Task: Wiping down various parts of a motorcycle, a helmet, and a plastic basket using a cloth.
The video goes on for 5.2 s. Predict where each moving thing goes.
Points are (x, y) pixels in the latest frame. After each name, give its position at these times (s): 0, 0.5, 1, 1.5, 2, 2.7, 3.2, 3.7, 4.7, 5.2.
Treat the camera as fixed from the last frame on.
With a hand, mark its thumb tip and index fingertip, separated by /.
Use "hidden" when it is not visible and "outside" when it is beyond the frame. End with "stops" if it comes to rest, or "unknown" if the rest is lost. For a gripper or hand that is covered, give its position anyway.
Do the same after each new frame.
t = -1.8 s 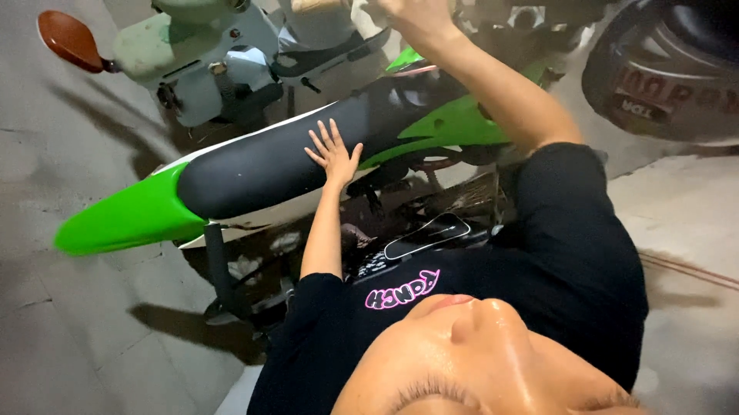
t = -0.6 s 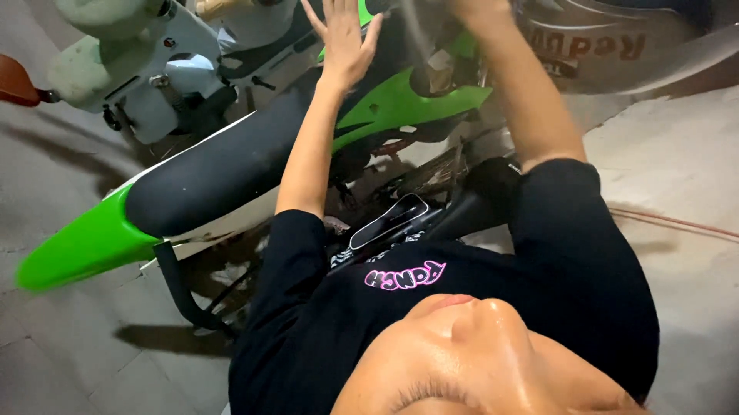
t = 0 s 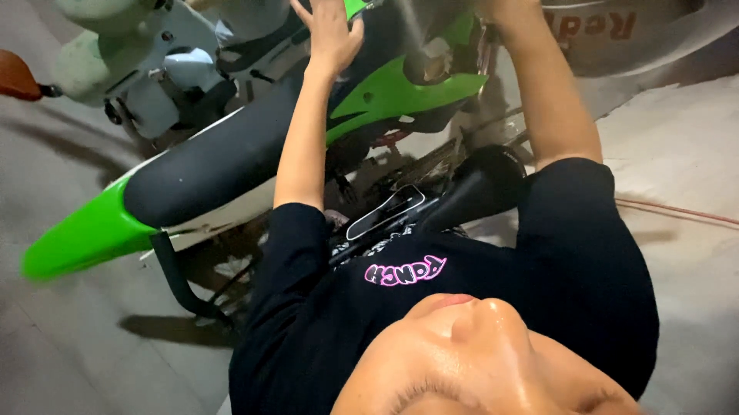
beige wiping cloth: hidden (358, 30) (405, 43) (397, 72) (408, 86) (437, 79) (441, 87) (446, 90) (609, 2) outside
left hand: (357, 17)/outside (342, 114)/(307, 79) (351, 155)/(312, 131) (351, 169)/(314, 144) (348, 181)/(310, 156) (392, 173)/(359, 142) (487, 153)/(464, 118) (496, 152)/(483, 119) (496, 141)/(489, 119) (494, 154)/(484, 136)

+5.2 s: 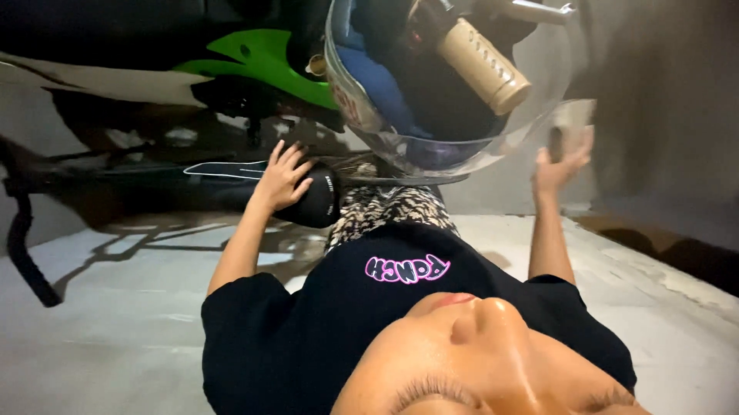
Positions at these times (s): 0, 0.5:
beige wiping cloth: (570, 127) (567, 102)
right hand: (543, 152)/(580, 127) (574, 113)/(564, 56)

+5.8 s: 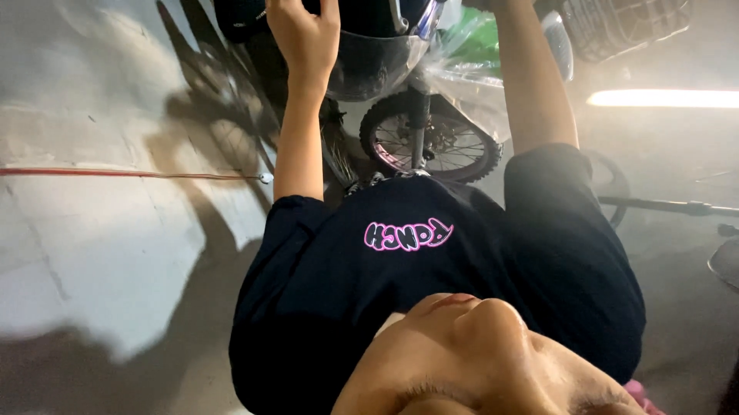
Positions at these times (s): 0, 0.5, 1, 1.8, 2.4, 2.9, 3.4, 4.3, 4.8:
beige wiping cloth: hidden hidden (431, 47) (429, 60) (377, 97) (364, 88) (378, 97) (400, 112) (325, 109)

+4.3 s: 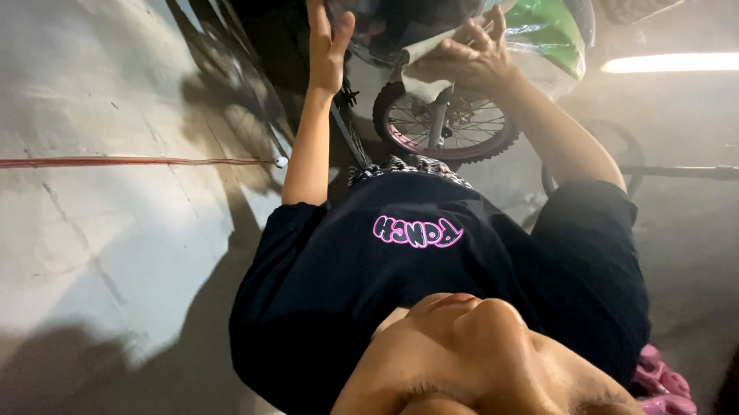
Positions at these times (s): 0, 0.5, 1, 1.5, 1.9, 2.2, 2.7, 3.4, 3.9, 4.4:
beige wiping cloth: (430, 63) (352, 62) (416, 47) (298, 23) (412, 69) (433, 70) (472, 95) (697, 140) outside outside
left hand: (351, 26)/outside (270, 31)/outside (286, 37)/outside (254, 36)/outside (286, 42)/outside (343, 100)/(318, 40) (386, 99)/(342, 75) (621, 117)/(612, 73) (623, 66)/(609, 33) (644, 1)/outside
right hand: (440, 69)/(420, 69) (374, 76)/(339, 60) (407, 57)/(385, 49) (336, 32)/(327, 5) (409, 75)/(392, 70) (411, 73)/(433, 67) (469, 126)/(475, 91) (672, 152)/(701, 131) (731, 96)/outside outside

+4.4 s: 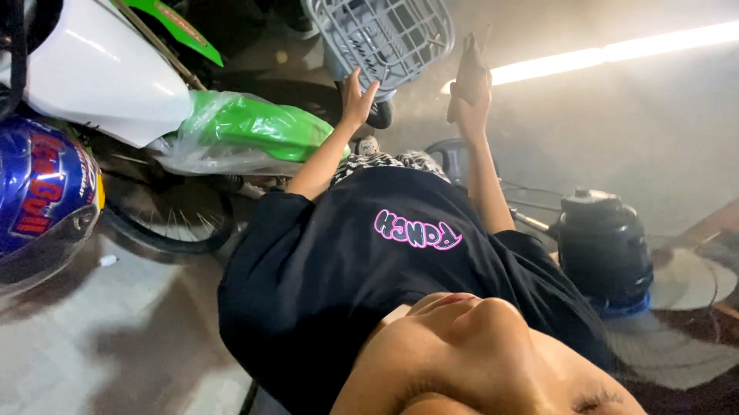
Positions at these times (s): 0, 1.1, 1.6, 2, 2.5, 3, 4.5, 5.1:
beige wiping cloth: (469, 75) outside (143, 68) (139, 113) (167, 83) (175, 88) (335, 1) (380, 51)
left hand: (378, 81)/(358, 63) (311, 90)/(275, 98) (189, 144)/(147, 160) (148, 143)/(99, 155) (158, 120)/(113, 127) (194, 106)/(155, 107) (369, 80)/(345, 80) (363, 69)/(344, 78)
right hand: (453, 89)/(472, 47) outside (166, 60)/(115, 57) (178, 106)/(124, 116) (140, 55)/(133, 30) (208, 96)/(183, 77) (357, 15)/outside (404, 57)/(364, 49)

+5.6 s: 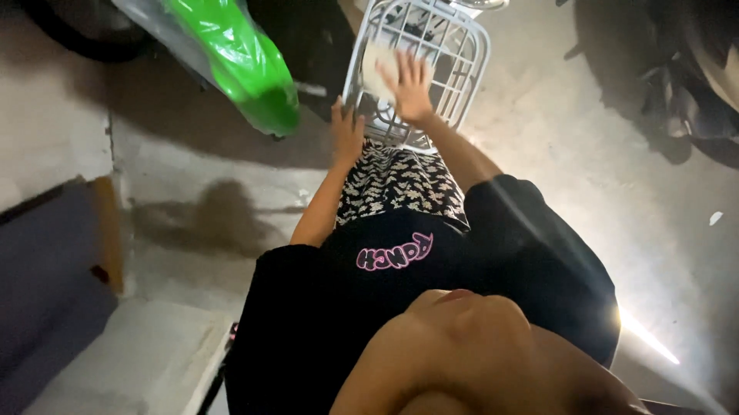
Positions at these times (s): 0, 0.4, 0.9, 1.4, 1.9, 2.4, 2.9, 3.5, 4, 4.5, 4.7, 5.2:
beige wiping cloth: (387, 69) (433, 56) (401, 6) (446, 131) (547, 59) (457, 82) (429, 97) (402, 109) (378, 119) (404, 77) (418, 54) (409, 126)
grey plastic lattice basket lid: (420, 75) (420, 75) (420, 75) (420, 75) (439, 42) (478, 28) (518, 14) (517, 19) (518, 20) (509, 19) (508, 21) (512, 15)
left hand: (364, 116)/(355, 102) (365, 122)/(356, 98) (355, 124)/(339, 105) (359, 128)/(335, 116) (393, 62)/(358, 26) unknown
right hand: (408, 89)/(378, 59) (423, 76)/(431, 45) (408, 36)/outside (462, 139)/(435, 128) (543, 99)/(550, 38) (471, 99)/(446, 75) (443, 88)/(424, 100) (394, 74)/(389, 60) (389, 143)/(375, 131) (386, 41)/(385, 33) (404, 61)/(400, 51) (386, 137)/(384, 122)

